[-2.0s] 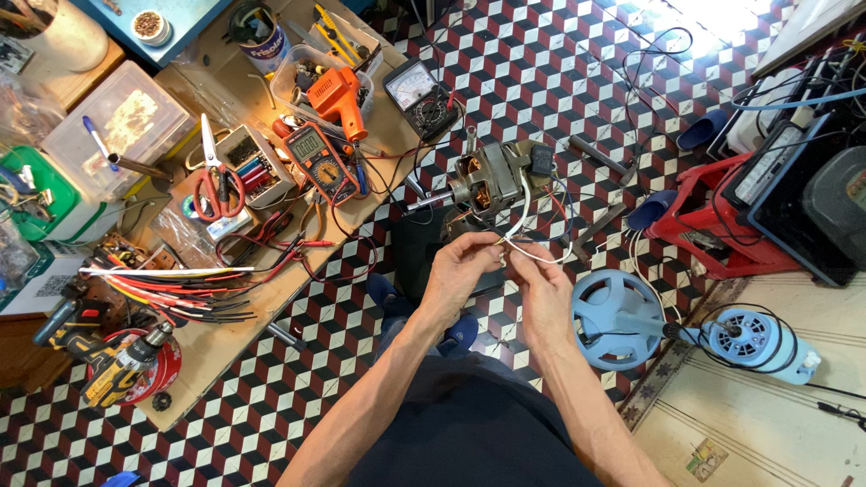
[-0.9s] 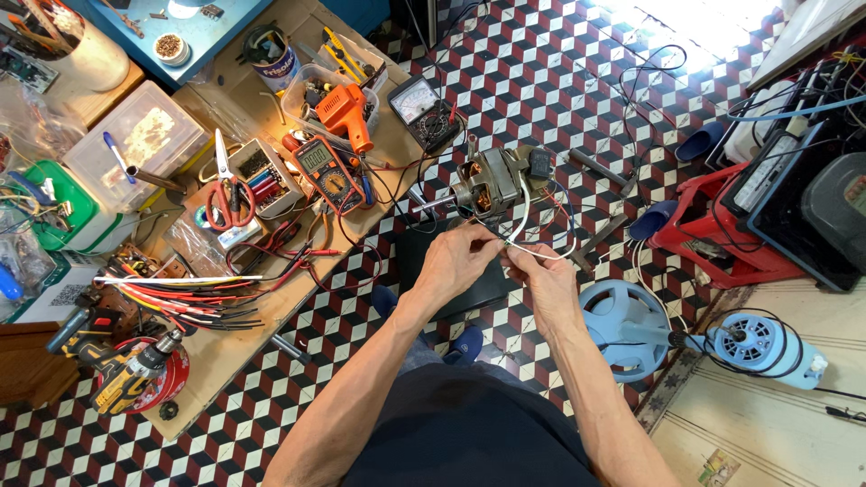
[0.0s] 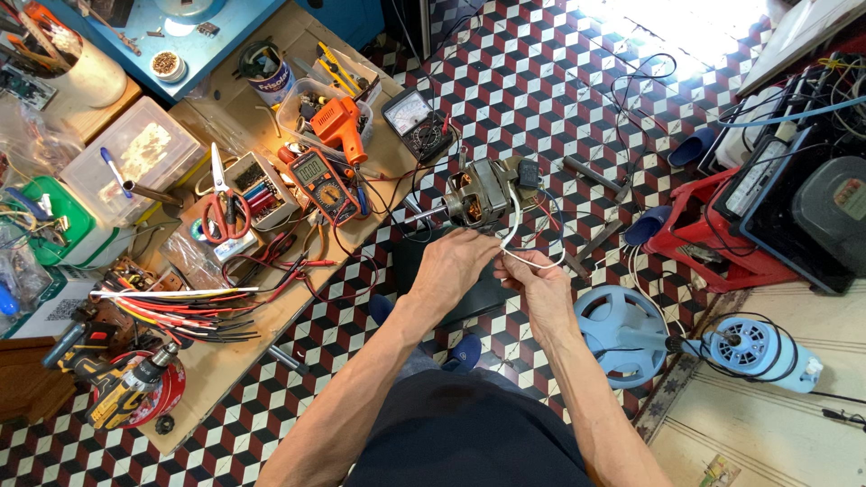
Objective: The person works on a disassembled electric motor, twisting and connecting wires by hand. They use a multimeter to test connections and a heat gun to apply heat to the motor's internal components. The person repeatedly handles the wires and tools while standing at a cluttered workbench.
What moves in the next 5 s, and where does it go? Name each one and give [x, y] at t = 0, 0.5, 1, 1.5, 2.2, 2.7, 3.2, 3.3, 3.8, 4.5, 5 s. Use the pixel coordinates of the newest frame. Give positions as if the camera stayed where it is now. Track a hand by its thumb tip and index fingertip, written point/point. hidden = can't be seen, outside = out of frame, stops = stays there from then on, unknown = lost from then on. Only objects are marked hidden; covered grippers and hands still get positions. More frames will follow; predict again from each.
left hand: [493, 252]/[496, 240] [491, 251]/[494, 240] [491, 243]/[496, 240] [492, 248]/[493, 237] [489, 250]/[493, 252] [490, 250]/[495, 251] [493, 250]/[497, 254] [492, 245]/[495, 251] [492, 249]/[496, 252] [489, 266]/[487, 259] [495, 286]/[492, 286]
right hand: [510, 258]/[502, 257] [503, 262]/[499, 250] [501, 257]/[495, 255] [503, 257]/[494, 257] [491, 279]/[483, 279] [501, 260]/[494, 257] [497, 265]/[493, 266] [494, 273]/[492, 276] [505, 260]/[500, 257] [503, 256]/[502, 256] [505, 253]/[504, 255]

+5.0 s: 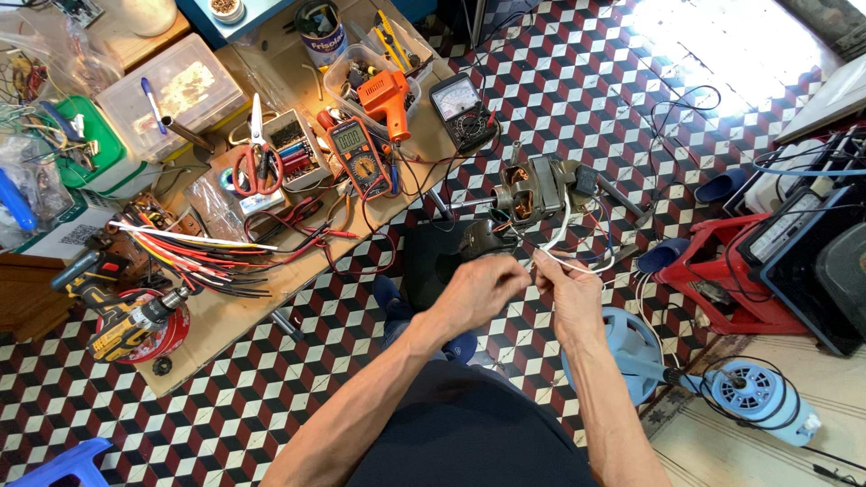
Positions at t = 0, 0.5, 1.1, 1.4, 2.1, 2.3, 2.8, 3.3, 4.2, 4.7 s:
left hand: [525, 284]/[522, 283] [512, 261]/[518, 251] [484, 239]/[486, 237] [455, 254]/[461, 253] [216, 223]/[211, 214] [238, 220]/[231, 210] [247, 229]/[240, 216] [268, 207]/[254, 194] [482, 255]/[494, 244] [517, 256]/[529, 239]
right hand: [540, 254]/[537, 256] [536, 252]/[535, 253] [536, 260]/[535, 260] [518, 263]/[515, 263] [439, 291]/[436, 296] [400, 281]/[398, 288] [355, 264]/[355, 268] [341, 261]/[343, 266] [507, 299]/[500, 298] [537, 264]/[541, 249]

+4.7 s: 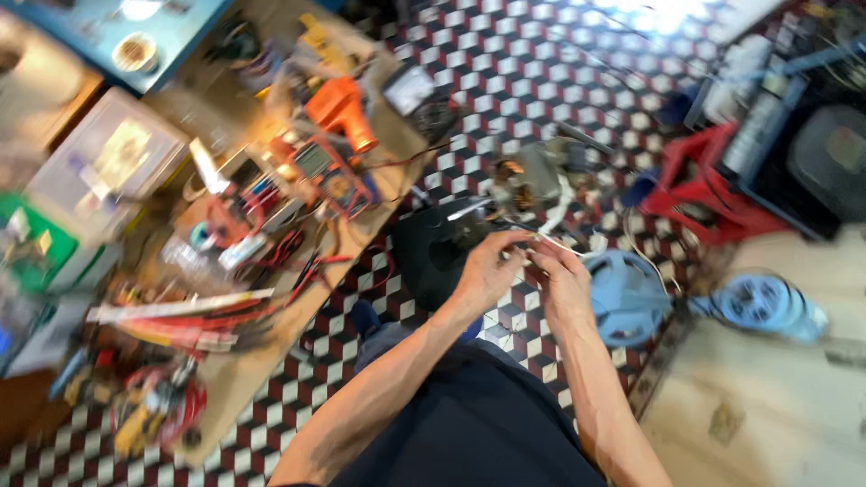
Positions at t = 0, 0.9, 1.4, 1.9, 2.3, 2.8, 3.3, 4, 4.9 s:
white sleeved motor wires: [548, 230] [565, 229] [565, 229] [565, 229] [565, 229] [565, 229] [577, 224] [585, 209] [593, 202]
left hand: [523, 257]/[530, 237] [266, 279]/[247, 269] [269, 280]/[251, 268] [270, 284]/[253, 270] [261, 277]/[248, 261] [436, 279]/[426, 285] [536, 235]/[538, 221] [562, 207]/[570, 213] [555, 212]/[550, 210]
right hand: [542, 259]/[541, 240] [370, 296]/[370, 293] [343, 292]/[347, 290] [329, 289]/[334, 287] [335, 290]/[337, 286] [475, 296]/[473, 290] [574, 237]/[570, 226] [591, 223]/[581, 218] [590, 214]/[584, 219]

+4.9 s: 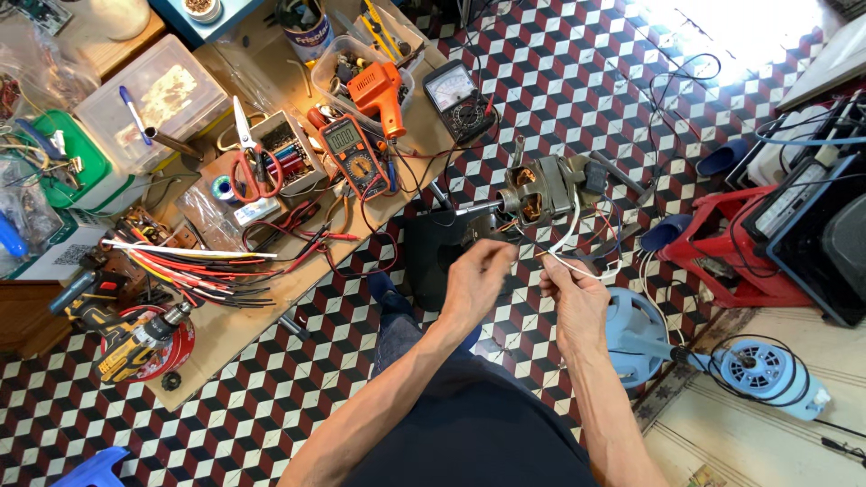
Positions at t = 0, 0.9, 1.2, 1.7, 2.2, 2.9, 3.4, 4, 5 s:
left hand: [510, 250]/[511, 248] [507, 232]/[509, 239] [504, 239]/[510, 242] [516, 266]/[514, 263] [522, 255]/[522, 256] [516, 261]/[516, 264] [503, 260]/[505, 258] [497, 256]/[499, 253] [245, 200]/[263, 214]
right hand: [551, 260]/[546, 263] [548, 263]/[542, 263] [552, 266]/[545, 264] [554, 265]/[544, 264] [547, 262]/[539, 259] [538, 255]/[531, 251] [556, 263]/[550, 259] [552, 263]/[546, 259] [360, 233]/[360, 252]

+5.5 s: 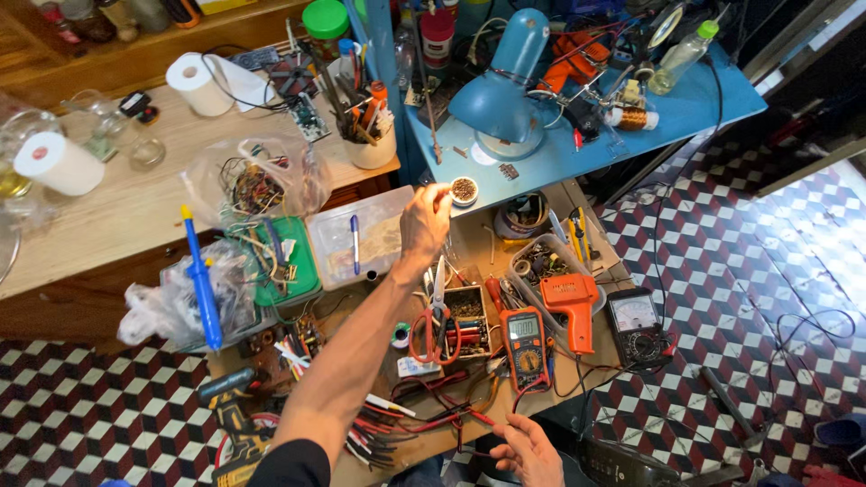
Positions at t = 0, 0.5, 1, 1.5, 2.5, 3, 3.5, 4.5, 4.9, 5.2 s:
blue desk lamp: [501, 97] [500, 103] [485, 109] [547, 156] outside stops
left hand: [448, 197]/[446, 189] [458, 154]/[471, 144] [464, 138]/[472, 130] [534, 424]/[537, 413] outside outside outside outside outside outside
right hand: [513, 425]/[514, 417] [525, 411]/[527, 407] [530, 426]/[528, 423] [562, 458]/[552, 446] outside outside outside outside outside outside

